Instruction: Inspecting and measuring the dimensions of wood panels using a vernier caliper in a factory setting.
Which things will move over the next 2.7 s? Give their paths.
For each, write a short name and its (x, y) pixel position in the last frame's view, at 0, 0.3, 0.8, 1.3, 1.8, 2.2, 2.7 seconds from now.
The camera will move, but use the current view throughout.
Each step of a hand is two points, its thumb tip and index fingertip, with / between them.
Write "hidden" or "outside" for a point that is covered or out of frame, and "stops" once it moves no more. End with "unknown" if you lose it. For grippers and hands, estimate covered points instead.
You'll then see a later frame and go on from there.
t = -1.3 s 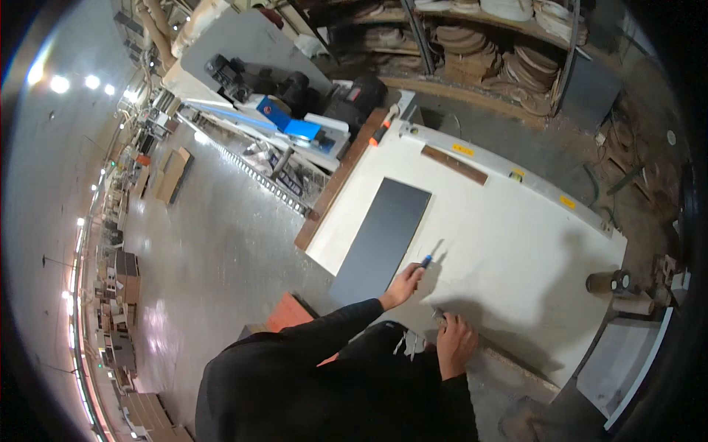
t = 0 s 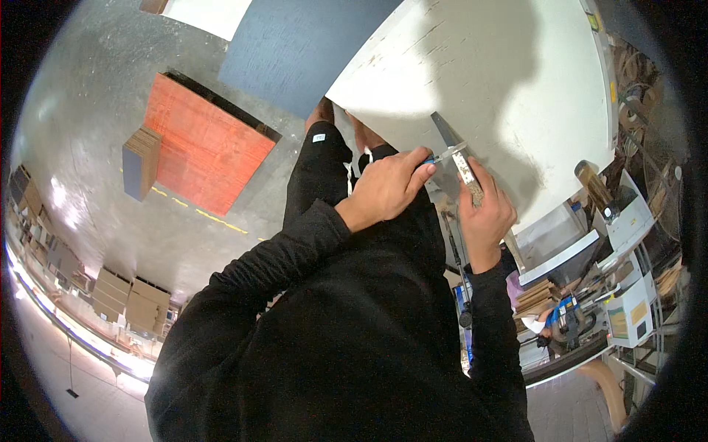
blue-handled utility knife: (435, 159) (434, 160) (437, 166) (433, 162) (431, 158) (430, 144) (436, 157)
left hand: (430, 166)/(425, 158) (430, 167)/(425, 157) (433, 168)/(437, 184) (428, 168)/(420, 162) (429, 165)/(420, 153) (424, 153)/(418, 131) (432, 166)/(422, 159)

